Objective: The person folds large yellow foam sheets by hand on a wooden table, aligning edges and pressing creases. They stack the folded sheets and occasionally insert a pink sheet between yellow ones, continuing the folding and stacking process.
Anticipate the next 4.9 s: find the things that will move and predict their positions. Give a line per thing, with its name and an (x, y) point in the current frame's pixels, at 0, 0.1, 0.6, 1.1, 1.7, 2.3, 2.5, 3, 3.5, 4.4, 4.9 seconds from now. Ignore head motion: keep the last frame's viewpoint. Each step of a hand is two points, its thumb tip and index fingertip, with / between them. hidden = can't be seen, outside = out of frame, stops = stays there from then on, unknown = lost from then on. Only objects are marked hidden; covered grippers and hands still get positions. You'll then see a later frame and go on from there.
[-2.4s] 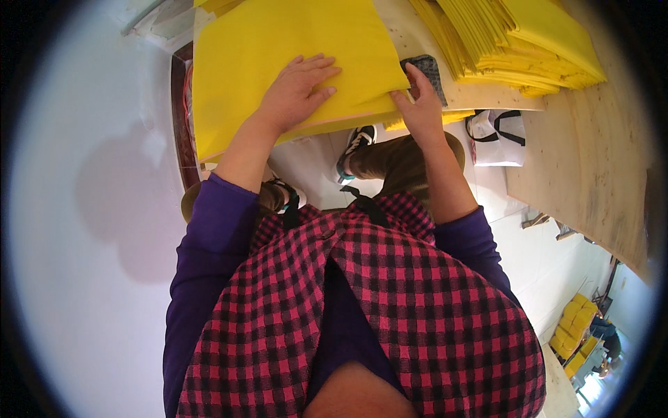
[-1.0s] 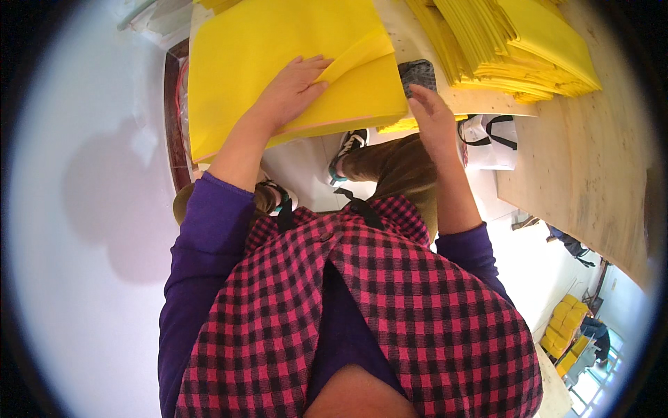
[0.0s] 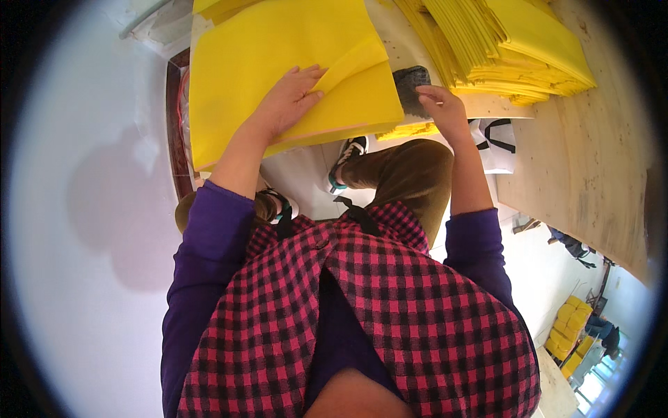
right hand: (421, 101)/(419, 90) (410, 106)/(408, 92) (388, 101)/(399, 80) (384, 104)/(399, 75) (393, 106)/(396, 79) (387, 102)/(385, 88) (382, 87)/(382, 77) (372, 59)/(373, 49) (413, 97)/(415, 91) (417, 89)/(418, 85) (390, 106)/(390, 97)

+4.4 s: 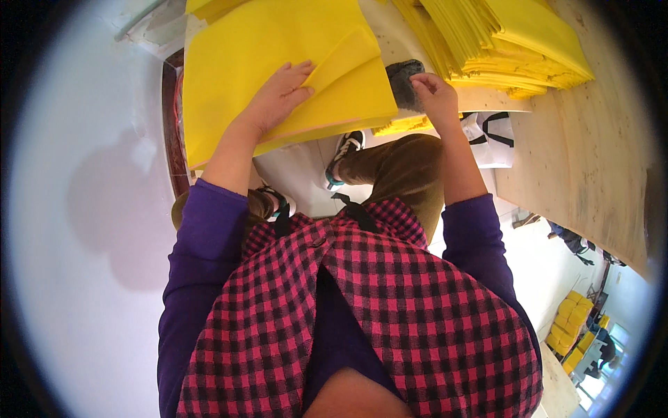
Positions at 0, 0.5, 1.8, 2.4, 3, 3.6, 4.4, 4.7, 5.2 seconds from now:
left hand: (311, 91)/(316, 66) (311, 89)/(315, 68) (313, 98)/(322, 70) (306, 93)/(317, 71) (313, 98)/(324, 76) (312, 105)/(322, 74) (313, 102)/(323, 78) (318, 105)/(324, 81) (310, 98)/(322, 76)
right hand: (412, 83)/(413, 79) (385, 100)/(384, 91) (382, 48)/(386, 45) (387, 101)/(387, 94) (383, 80)/(387, 79) (383, 57)/(386, 53) (386, 82)/(389, 79) (374, 59)/(377, 58) (391, 98)/(391, 91)

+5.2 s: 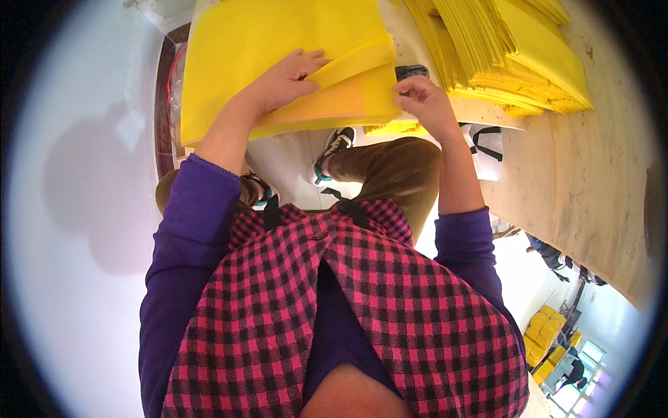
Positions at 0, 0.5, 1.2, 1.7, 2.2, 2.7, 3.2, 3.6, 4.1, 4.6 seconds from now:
left hand: (317, 88)/(332, 68) (318, 89)/(333, 69) (315, 88)/(332, 70) (326, 95)/(334, 72) (313, 93)/(331, 75) (315, 95)/(332, 79) (310, 98)/(333, 80) (314, 100)/(335, 78) (214, 125)/(229, 96) (196, 121)/(204, 97)
right hand: (396, 99)/(397, 92) (390, 105)/(392, 95) (392, 86)/(394, 82) (385, 61)/(388, 61) (412, 56)/(407, 54) (390, 86)/(400, 51) (375, 94)/(367, 79) (359, 89)/(357, 84) (363, 86)/(360, 82) (366, 90)/(364, 84)

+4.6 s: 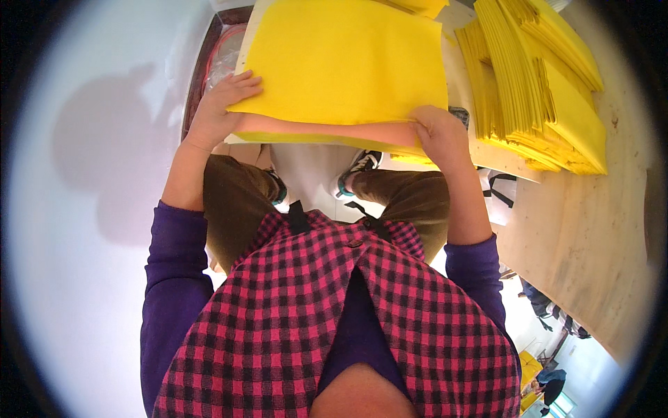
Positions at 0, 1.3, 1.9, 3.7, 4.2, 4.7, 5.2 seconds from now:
bunch of yellow foam sheets: (349, 61) (346, 53) (341, 53) (342, 47) stops
left hand: (246, 109)/(260, 88) (242, 89)/(251, 80) (242, 84)/(247, 78) (252, 68)/(251, 67) (251, 66)/(249, 67) (251, 69)/(251, 67) (269, 65)/(267, 43)
right hand: (416, 123)/(415, 117) (445, 122)/(440, 113) (443, 99)/(440, 93) (435, 81)/(443, 80) (326, 96)/(340, 59) (353, 93)/(374, 59) unknown

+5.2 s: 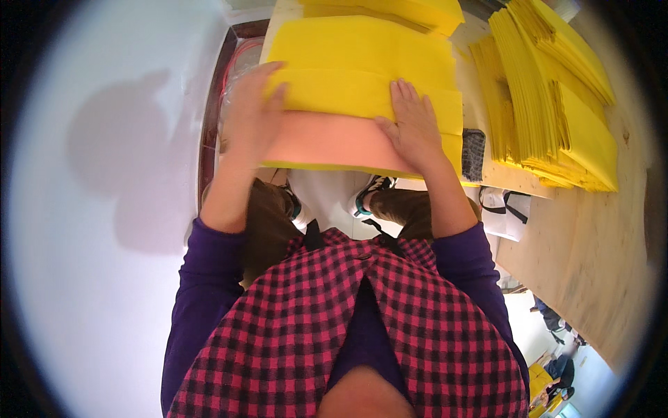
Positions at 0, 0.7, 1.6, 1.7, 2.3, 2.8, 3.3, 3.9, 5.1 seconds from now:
left hand: (289, 91)/(286, 69) (328, 97)/(308, 69) (321, 99)/(301, 69) (308, 95)/(288, 67) (376, 112)/(380, 85) (375, 112)/(378, 85) (317, 106)/(326, 104) (257, 78)/(268, 78) (288, 36)/(291, 32)

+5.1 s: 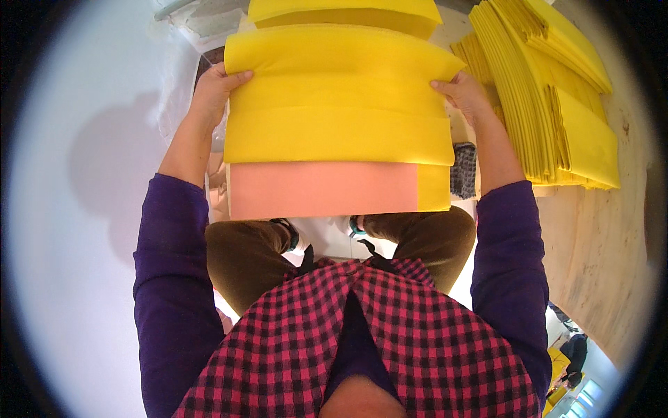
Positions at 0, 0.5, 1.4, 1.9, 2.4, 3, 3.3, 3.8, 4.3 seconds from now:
bunch of yellow foam sheets: (340, 94) (342, 93) (342, 109) (343, 109) (342, 108) (336, 110) (334, 110) (338, 110) (342, 110)
left hand: (249, 71)/(253, 64) (245, 73)/(248, 67) (242, 99)/(245, 96) (239, 103)/(242, 99) (239, 103)/(241, 100) (240, 100)/(244, 96) (220, 96)/(227, 86) (334, 101)/(327, 69) (331, 107)/(323, 75)
right hand: (430, 80)/(434, 81) (435, 78)/(437, 78) (440, 94)/(442, 96) (443, 95)/(444, 95) (446, 74)/(434, 62) (374, 90)/(383, 68) (369, 97)/(386, 70) (367, 98)/(385, 70) (325, 101)/(341, 66)

